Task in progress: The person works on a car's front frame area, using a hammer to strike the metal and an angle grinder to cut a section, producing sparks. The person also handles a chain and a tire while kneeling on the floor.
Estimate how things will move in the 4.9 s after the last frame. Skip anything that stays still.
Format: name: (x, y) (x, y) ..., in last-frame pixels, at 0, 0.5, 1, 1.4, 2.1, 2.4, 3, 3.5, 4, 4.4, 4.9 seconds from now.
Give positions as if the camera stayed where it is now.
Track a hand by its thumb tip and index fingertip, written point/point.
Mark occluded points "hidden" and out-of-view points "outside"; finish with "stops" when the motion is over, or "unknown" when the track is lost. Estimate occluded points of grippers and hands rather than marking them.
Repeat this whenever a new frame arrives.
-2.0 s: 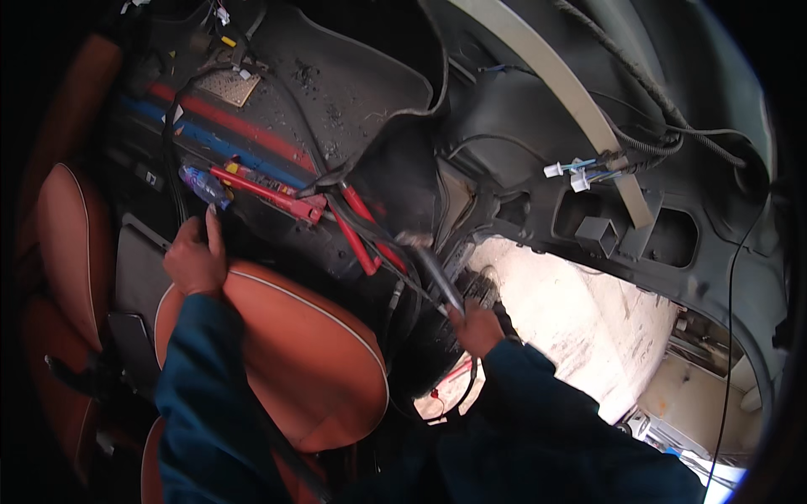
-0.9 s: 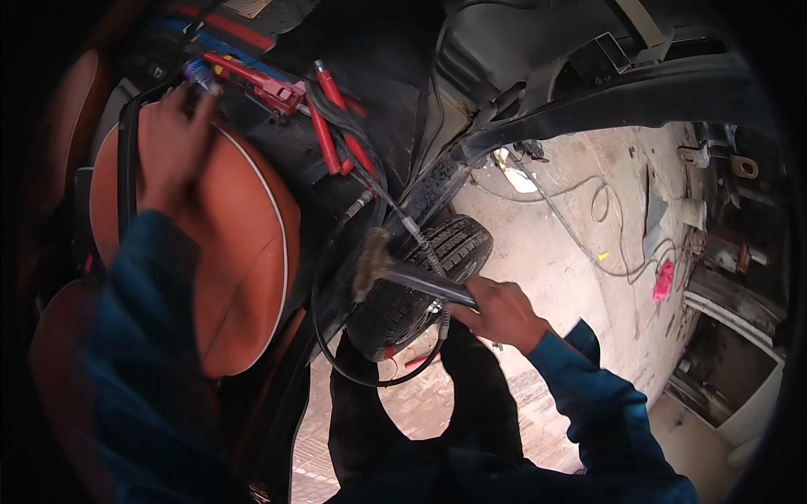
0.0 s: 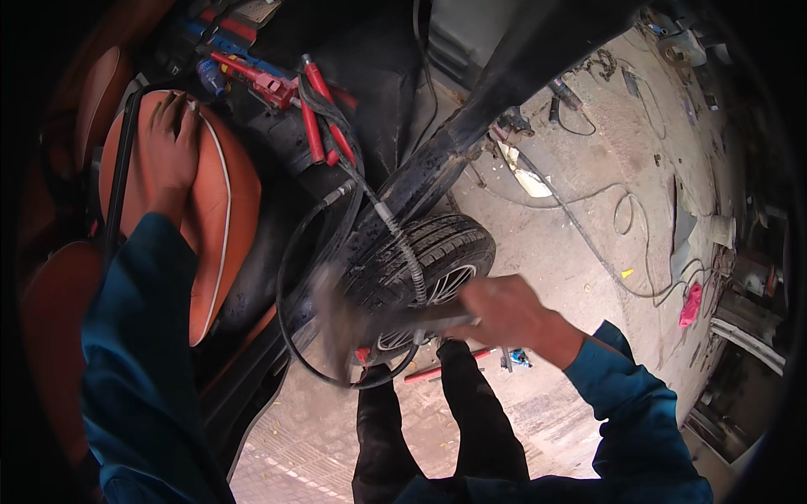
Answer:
metal-handled hammer: (397, 320) (469, 209) (483, 185) (436, 279) (507, 274) (475, 235) (466, 205) (487, 181) (460, 319) (416, 286) (472, 188)
left hand: (187, 116)/(191, 95) (187, 117)/(188, 98) (180, 117)/(182, 100) (183, 109)/(181, 95) (377, 238)/(355, 219) (374, 240)/(362, 226) (373, 229)/(361, 237) (352, 252)/(345, 257) stops
right hand: (450, 330)/(475, 307) (492, 240)/(514, 230) (508, 203)/(530, 199) (468, 310)/(485, 292) (519, 292)/(533, 277) (502, 256)/(515, 238) (486, 228)/(506, 213) (504, 200)/(524, 186) (478, 286)/(483, 261) (457, 296)/(472, 265) (490, 212)/(505, 199)

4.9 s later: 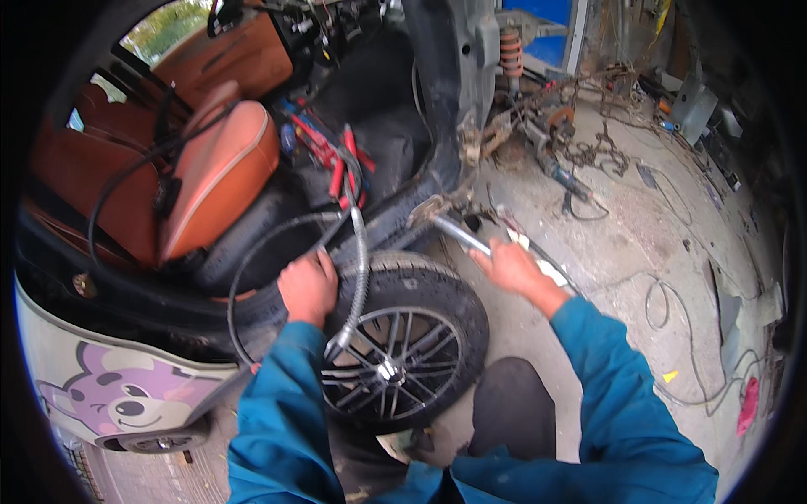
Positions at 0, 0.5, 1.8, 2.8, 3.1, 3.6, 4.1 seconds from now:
metal-handled hammer: (456, 232) (449, 236) (423, 278) (414, 240) (347, 340) (303, 271) (418, 224)
right hand: (473, 255)/(497, 254) (467, 264)/(482, 253) (446, 281)/(461, 266) (441, 267)/(462, 264) (398, 319)/(423, 291) (361, 294)/(393, 266) (441, 244)/(463, 242)

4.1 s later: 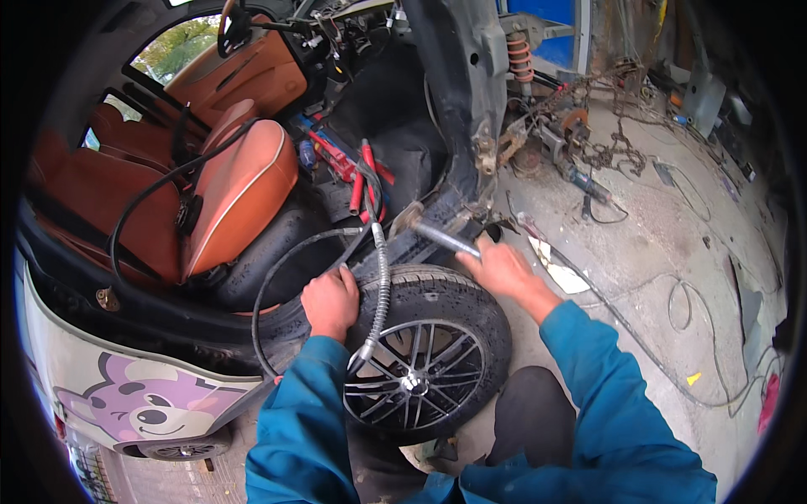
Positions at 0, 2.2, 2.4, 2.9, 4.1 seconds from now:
metal-handled hammer: (439, 236) (472, 230) (465, 212) (460, 230) (451, 242)
right hand: (462, 255)/(484, 252) (484, 247)/(504, 249) (481, 237)/(499, 240) (478, 241)/(498, 237) (470, 272)/(492, 261)

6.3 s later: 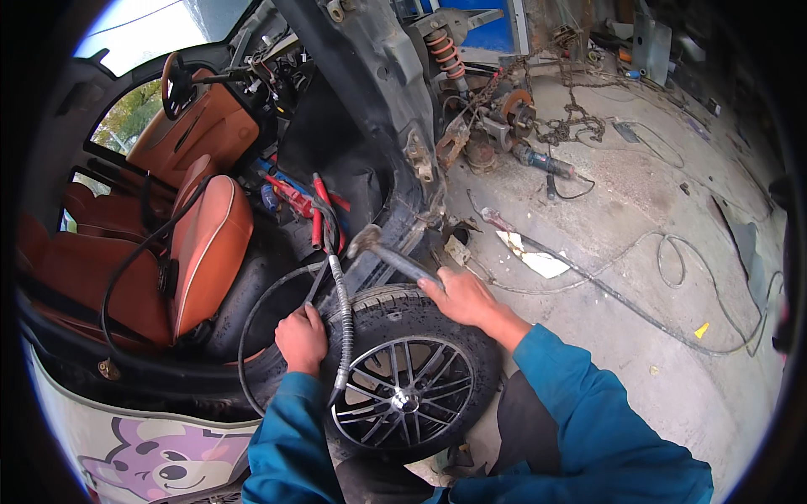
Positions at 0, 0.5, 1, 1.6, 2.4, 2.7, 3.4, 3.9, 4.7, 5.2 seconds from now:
metal-handled hammer: (397, 261) (415, 250) (426, 243) (403, 247) (436, 258) (501, 281) (496, 231) (528, 306) (565, 345) (565, 345)
left hand: (308, 302)/(309, 314) (308, 303)/(309, 315) (309, 303)/(309, 316) (308, 303)/(309, 314) (308, 303)/(308, 317) (305, 303)/(304, 315) (303, 302)/(301, 316) (293, 301)/(292, 317) (275, 304)/(270, 317) (275, 308)/(273, 325)
right hand: (424, 283)/(447, 286) (430, 272)/(452, 280) (440, 258)/(460, 264) (423, 266)/(444, 266) (454, 284)/(470, 294) (487, 300)/(492, 315) (488, 247)/(488, 265) (530, 332)/(539, 337) (617, 336)/(629, 321) (620, 335)/(631, 320)

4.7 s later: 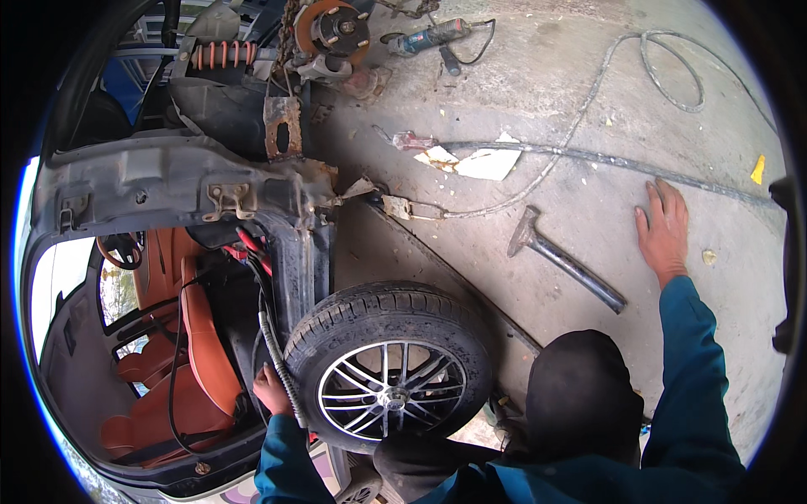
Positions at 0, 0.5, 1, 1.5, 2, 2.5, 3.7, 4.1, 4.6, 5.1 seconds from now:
left hand: (264, 362)/(272, 370) (265, 365)/(275, 375) (263, 366)/(275, 376) (262, 367)/(274, 375) (255, 370)/(266, 378) (260, 370)/(272, 384) (273, 367)/(281, 363) (290, 362)/(295, 359) (175, 369)/(164, 332) (48, 189)/(47, 177)
right hand: (643, 212)/(652, 185) (646, 210)/(653, 183) (647, 210)/(654, 184) (647, 209)/(654, 183) (649, 208)/(655, 182) (651, 210)/(657, 184) (656, 208)/(662, 181) (637, 217)/(649, 192) outside unknown

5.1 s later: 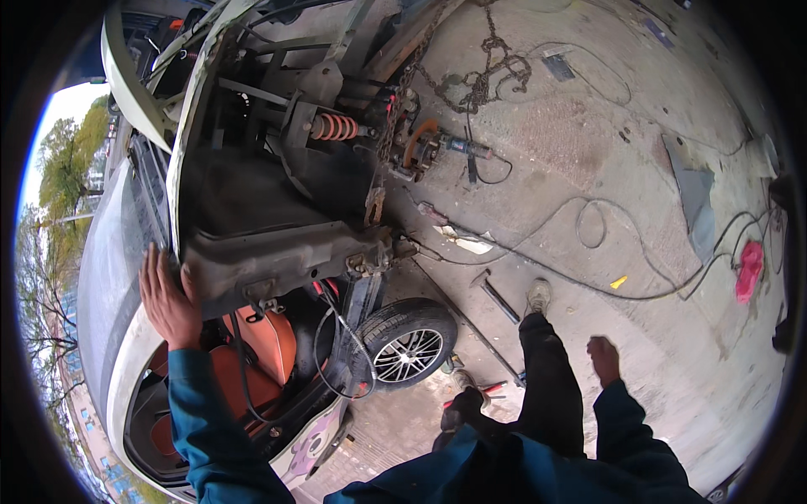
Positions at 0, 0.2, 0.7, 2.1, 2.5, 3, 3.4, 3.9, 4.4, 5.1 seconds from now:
left hand: (176, 264)/(157, 245) (183, 271)/(164, 252) (195, 282)/(168, 257) (182, 308)/(164, 295) (182, 336)/(164, 322) (184, 344)/(165, 331) (183, 330)/(165, 323) (184, 333)/(166, 328) (183, 335)/(167, 331) (185, 331)/(166, 324)
right hand: (591, 341)/(591, 341) (624, 294)/(616, 295) (570, 305)/(572, 309) (585, 214)/(588, 204) stops

